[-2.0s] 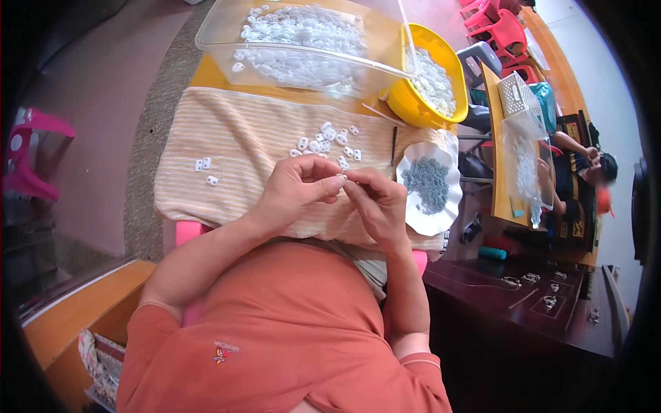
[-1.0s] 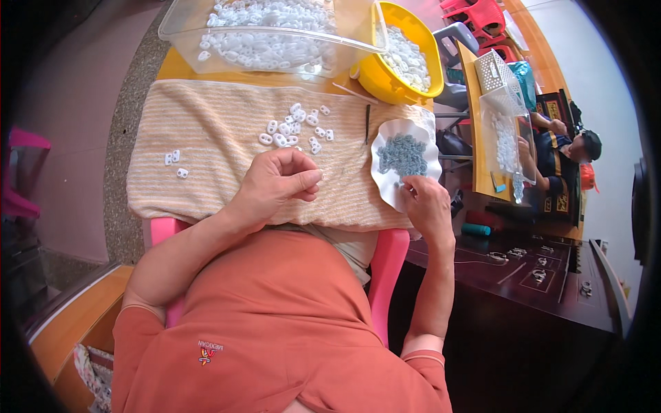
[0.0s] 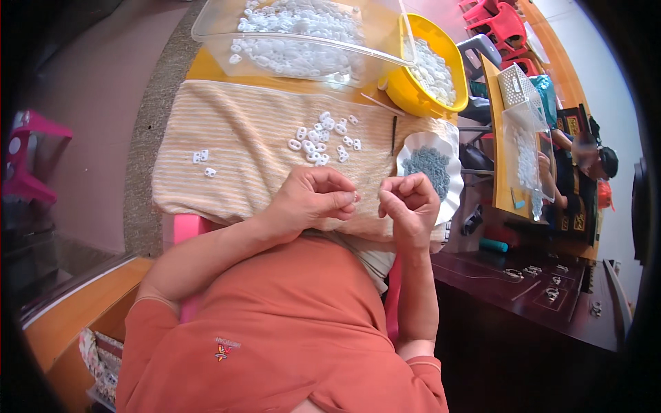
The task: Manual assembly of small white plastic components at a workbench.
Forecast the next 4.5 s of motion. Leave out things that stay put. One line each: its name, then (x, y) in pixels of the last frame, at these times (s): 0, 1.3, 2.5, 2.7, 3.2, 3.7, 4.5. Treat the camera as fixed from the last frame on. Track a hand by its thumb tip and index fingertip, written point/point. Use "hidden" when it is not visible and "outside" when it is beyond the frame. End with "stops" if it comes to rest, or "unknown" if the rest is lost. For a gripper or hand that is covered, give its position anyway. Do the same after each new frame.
right hand: (384, 192)/(404, 190) (360, 198)/(356, 193) (362, 186)/(359, 183) stops

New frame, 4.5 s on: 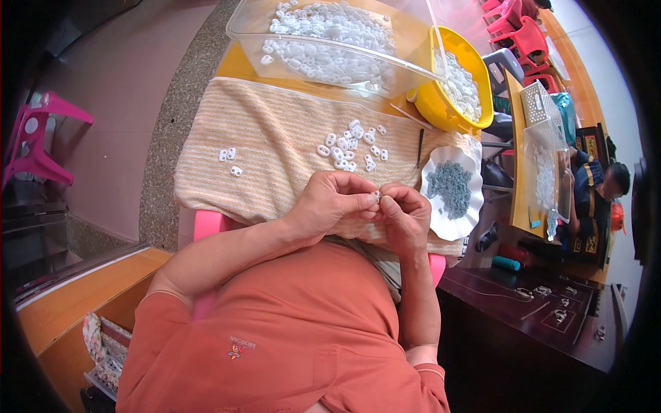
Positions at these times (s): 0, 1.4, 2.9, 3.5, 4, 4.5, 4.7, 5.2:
small white plastic insert: (377, 196) (375, 192) (368, 183) (366, 181) stops
left hand: (373, 196)/(377, 193) (369, 194)/(372, 186) (362, 184)/(366, 179) stops
right hand: (385, 198)/(382, 195) (377, 142)/(379, 134) (379, 194)/(378, 174) (379, 193)/(375, 175) (380, 192)/(376, 178) (375, 193)/(373, 176) (374, 191)/(373, 174) (380, 187)/(375, 170)

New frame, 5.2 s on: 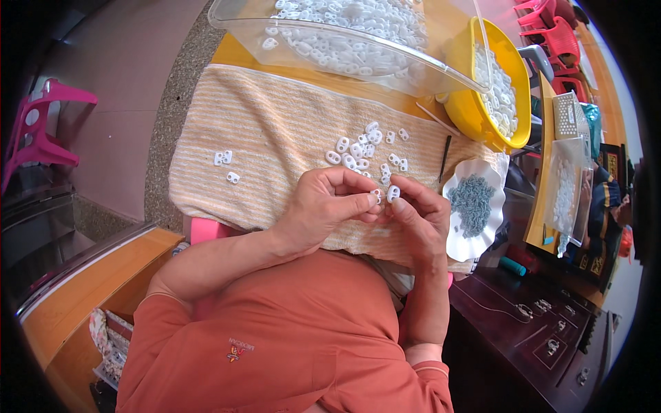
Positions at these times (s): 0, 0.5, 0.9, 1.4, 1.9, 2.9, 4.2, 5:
white oval plastic housing: (393, 193) (391, 196) (390, 197) (387, 199) (388, 200) (391, 220) hidden hidden
left hand: (372, 199)/(376, 191) (373, 199)/(376, 191) (374, 199)/(378, 192) (374, 200)/(380, 195) (375, 201)/(382, 195) (385, 223)/(377, 220) (344, 153)/(341, 143) (327, 134)/(322, 123)
right hand: (394, 203)/(391, 180) (394, 206)/(389, 181) (393, 208)/(387, 182) (390, 209)/(383, 184) (391, 209)/(384, 184) (386, 234)/(380, 205) (404, 161)/(408, 146) (367, 174)/(368, 158)

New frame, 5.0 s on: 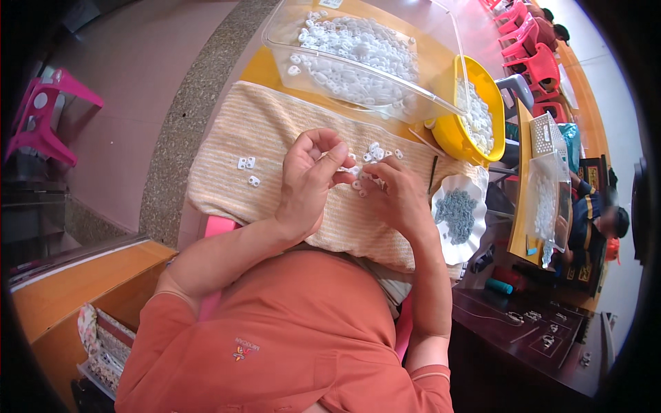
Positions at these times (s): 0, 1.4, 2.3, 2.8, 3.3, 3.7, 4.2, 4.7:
small white plastic insert: (251, 162) (253, 162) (323, 165) (342, 157) (354, 162) (368, 192) (382, 179) (386, 190)
left hand: (342, 146)/(337, 138) (248, 165)/(248, 153) (317, 168)/(314, 160) (336, 160)/(335, 153) (348, 167)/(346, 165) (360, 195)/(365, 189) (374, 184)/(376, 178) (381, 196)/(383, 191)
right hand: (369, 186)/(370, 172) (405, 221)/(408, 210) (412, 230)/(414, 220) (416, 231)/(416, 222) (444, 236)/(445, 228) (455, 238)/(460, 229) (441, 228)/(443, 219) (408, 219)/(408, 216)

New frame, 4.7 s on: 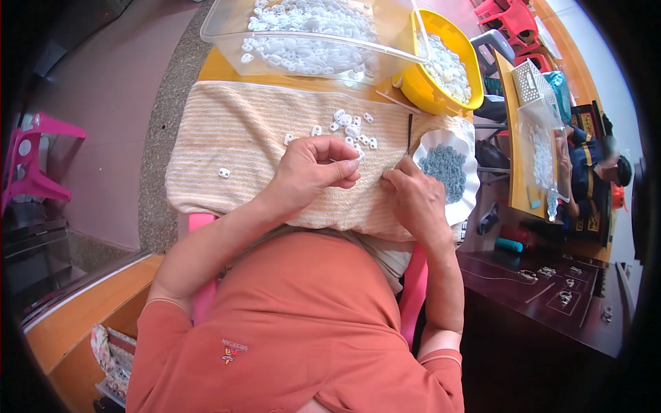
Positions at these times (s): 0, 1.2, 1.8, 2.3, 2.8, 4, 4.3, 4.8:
small white plastic insert: (358, 156) (362, 184) (361, 183) (362, 183) (362, 184) (360, 188) (360, 187) (350, 167)
left hand: (353, 163)/(356, 158) (356, 184)/(359, 181) unknown
right hand: (391, 185)/(392, 181) (367, 192)/(367, 187) (372, 184)/(369, 183) (372, 185)/(369, 184) (369, 188)/(369, 186) (369, 190)/(368, 185) (371, 190)/(370, 184) (363, 158)/(358, 146)

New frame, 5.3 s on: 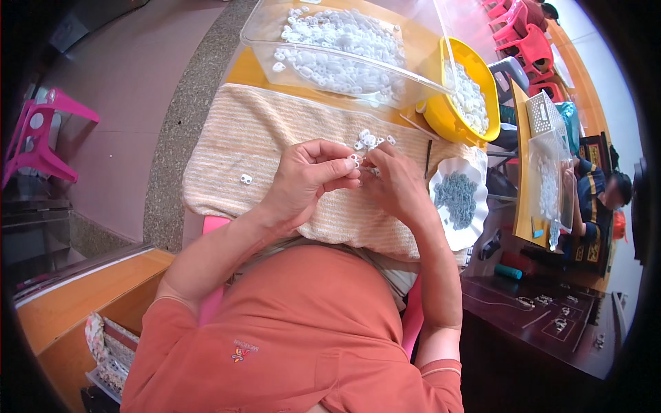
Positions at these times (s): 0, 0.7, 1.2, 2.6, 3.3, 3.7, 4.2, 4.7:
small white plastic insert: (354, 160) (359, 167) (361, 170) hidden (369, 190) (369, 190) hidden hidden
right hand: (367, 173)/(373, 167) (395, 190)/(393, 180) (393, 193)/(390, 181) (386, 191)/(384, 179) (382, 197)/(381, 178) stops

